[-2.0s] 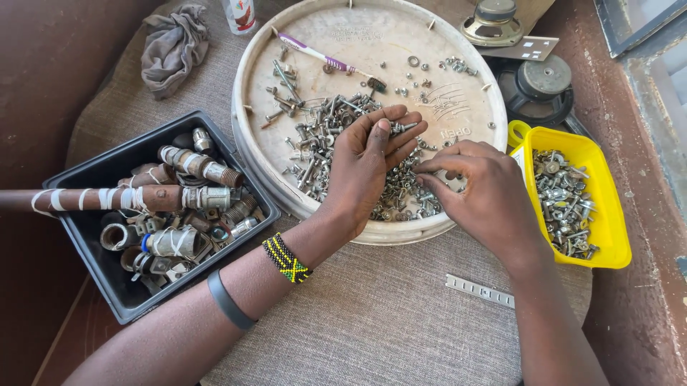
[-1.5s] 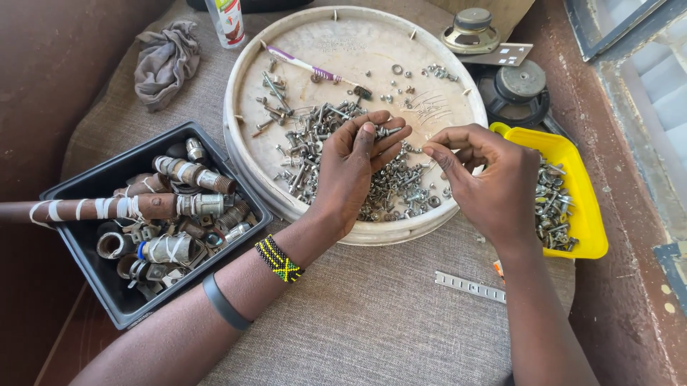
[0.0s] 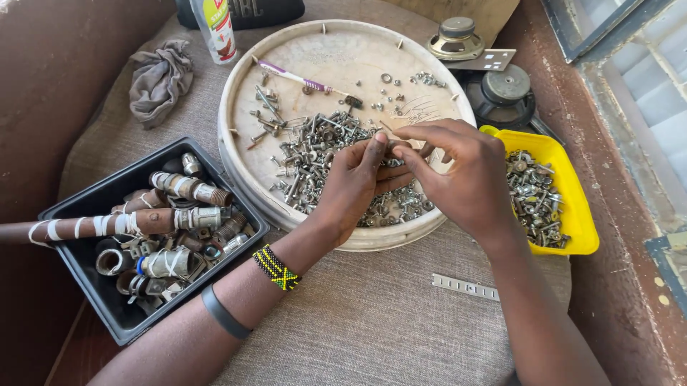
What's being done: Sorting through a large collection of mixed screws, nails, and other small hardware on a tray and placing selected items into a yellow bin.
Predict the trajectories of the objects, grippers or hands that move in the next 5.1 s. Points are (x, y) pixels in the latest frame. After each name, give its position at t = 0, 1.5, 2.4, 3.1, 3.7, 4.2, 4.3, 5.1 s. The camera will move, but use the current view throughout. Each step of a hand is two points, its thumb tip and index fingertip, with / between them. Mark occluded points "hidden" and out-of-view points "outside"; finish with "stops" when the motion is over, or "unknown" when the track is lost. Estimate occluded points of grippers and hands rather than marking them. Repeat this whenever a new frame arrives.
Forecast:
first handful of screws and nuts: (389, 159) (387, 166) (402, 168) (402, 169) (396, 172) stops
small metal screw: hidden hidden (440, 165) (544, 186) hidden hidden hidden hidden
small dark nail: hidden hidden hidden hidden hidden (445, 169) (461, 163) hidden
left hand: (385, 133)/(415, 146) (382, 131)/(418, 150) (385, 136)/(419, 155) (390, 137)/(424, 159) (385, 137)/(415, 155) (392, 139)/(420, 157) stops
right hand: (395, 150)/(396, 129) (403, 189)/(401, 151) (450, 171)/(447, 160) (548, 194)/(546, 183) (412, 179)/(413, 158) (436, 170)/(439, 149) (460, 173)/(459, 152) (484, 186)/(484, 175)

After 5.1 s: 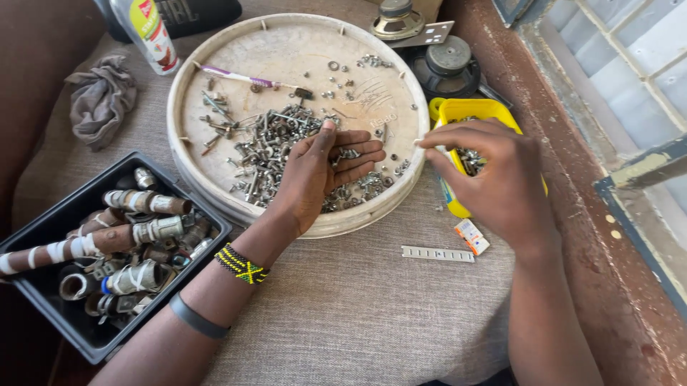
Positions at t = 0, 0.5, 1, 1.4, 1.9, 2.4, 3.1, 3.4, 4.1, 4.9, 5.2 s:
right hand: (423, 154)/(420, 142) (361, 158)/(352, 150) (358, 158)/(354, 149) (364, 147)/(363, 145) (506, 147)/(510, 135) (492, 156)/(468, 154) (355, 156)/(347, 149) (368, 154)/(364, 147) (530, 166)/(515, 157) (352, 160)/(344, 153) (373, 159)/(372, 150)

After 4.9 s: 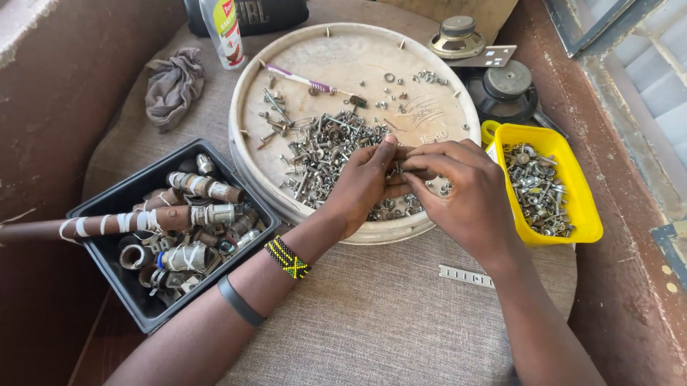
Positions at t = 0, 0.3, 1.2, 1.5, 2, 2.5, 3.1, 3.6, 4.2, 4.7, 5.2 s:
left hand: (394, 134)/(420, 153) (397, 134)/(426, 152) (395, 130)/(429, 156) (394, 129)/(426, 153) (375, 127)/(415, 142) (372, 120)/(417, 139) (375, 127)/(414, 142) (393, 157)/(417, 147) (385, 143)/(419, 147) (393, 165)/(416, 140) (399, 167)/(423, 143)
right hand: (408, 175)/(402, 167) (432, 178)/(435, 169) (429, 170)/(431, 151) (401, 160)/(399, 146) (560, 182)/(567, 174) (456, 178)/(455, 170) (399, 172)/(401, 162) (567, 189)/(577, 180) (495, 191)/(489, 186) (411, 172)/(404, 161) (509, 165)/(509, 157)

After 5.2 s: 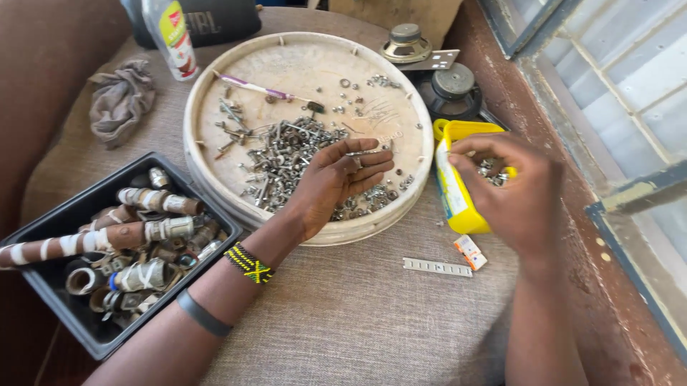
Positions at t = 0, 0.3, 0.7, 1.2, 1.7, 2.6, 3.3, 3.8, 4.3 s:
thin wire piece: (449, 153) (537, 172) hidden hidden hidden hidden hidden hidden hidden
small silver fastener: hidden hidden hidden (380, 171) (511, 182) hidden hidden hidden hidden
left hand: (357, 166)/(378, 142) (363, 158)/(379, 148) (368, 158)/(380, 146) (367, 175)/(386, 141) (380, 170)/(386, 148) (370, 163)/(382, 121) (386, 173)/(395, 136) (382, 158)/(399, 135) (404, 187)/(418, 159)
right hand: (455, 156)/(454, 149) (550, 167)/(547, 162) (472, 182)/(471, 170) (389, 172)/(380, 165) (513, 189)/(514, 176) (383, 170)/(379, 166) (526, 194)/(528, 188) (389, 198)/(396, 168) (462, 160)/(460, 159)

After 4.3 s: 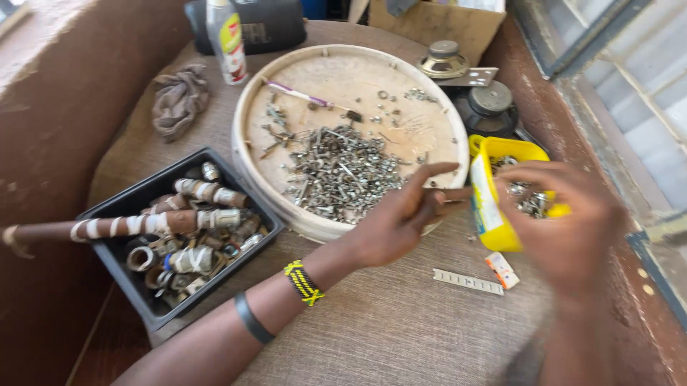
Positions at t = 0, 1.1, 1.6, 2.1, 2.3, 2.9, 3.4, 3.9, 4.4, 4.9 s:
second handful of nuts and screws: hidden hidden hidden hidden hidden hidden hidden (379, 158) (383, 176) (384, 177)
left hand: (445, 198)/(460, 172) (366, 154)/(377, 142) (344, 144)/(364, 132) (348, 147)/(369, 139) (351, 143)/(371, 141) (350, 144)/(371, 141) (352, 143)/(373, 144) (365, 138)/(388, 133) (372, 157)/(389, 159) (376, 155)/(390, 155)
right hand: (505, 176)/(504, 175) (374, 210)/(372, 196) (404, 204)/(397, 183) (388, 205)/(386, 177) (385, 200)/(381, 180) (374, 208)/(369, 191) (377, 202)/(371, 190) (409, 170)/(396, 157) (390, 158)/(374, 148) (398, 158)/(380, 152)

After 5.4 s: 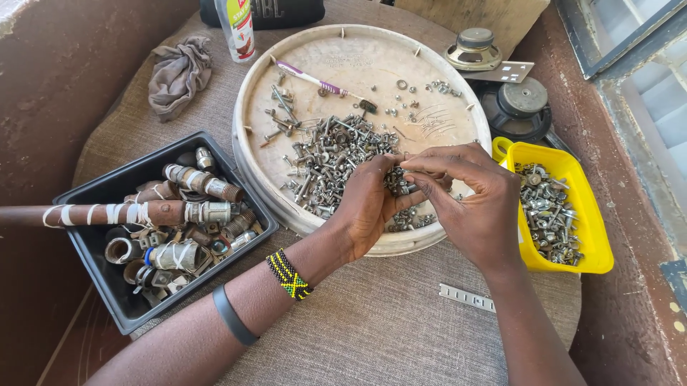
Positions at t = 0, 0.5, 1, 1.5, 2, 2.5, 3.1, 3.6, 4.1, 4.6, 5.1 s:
small silver screw: hidden hidden hidden hidden hidden hidden (475, 168) (590, 233) hidden hidden hidden
left hand: (398, 149)/(414, 156) (403, 156)/(420, 161) (405, 163)/(429, 167) (405, 161)/(432, 166) (402, 161)/(427, 163) (392, 158)/(421, 157) (407, 159)/(434, 157) (410, 160)/(437, 166) (406, 154)/(438, 163) (397, 158)/(427, 159) (399, 159)/(424, 159)
right hand: (413, 168)/(404, 162) (412, 173)/(411, 162) (468, 143)/(468, 121) outside (529, 176)/(499, 169) (416, 201)/(415, 173) (484, 170)/(484, 163) (596, 240)/(600, 230) (521, 214)/(510, 211) (411, 202)/(412, 179) (427, 185)/(421, 175)

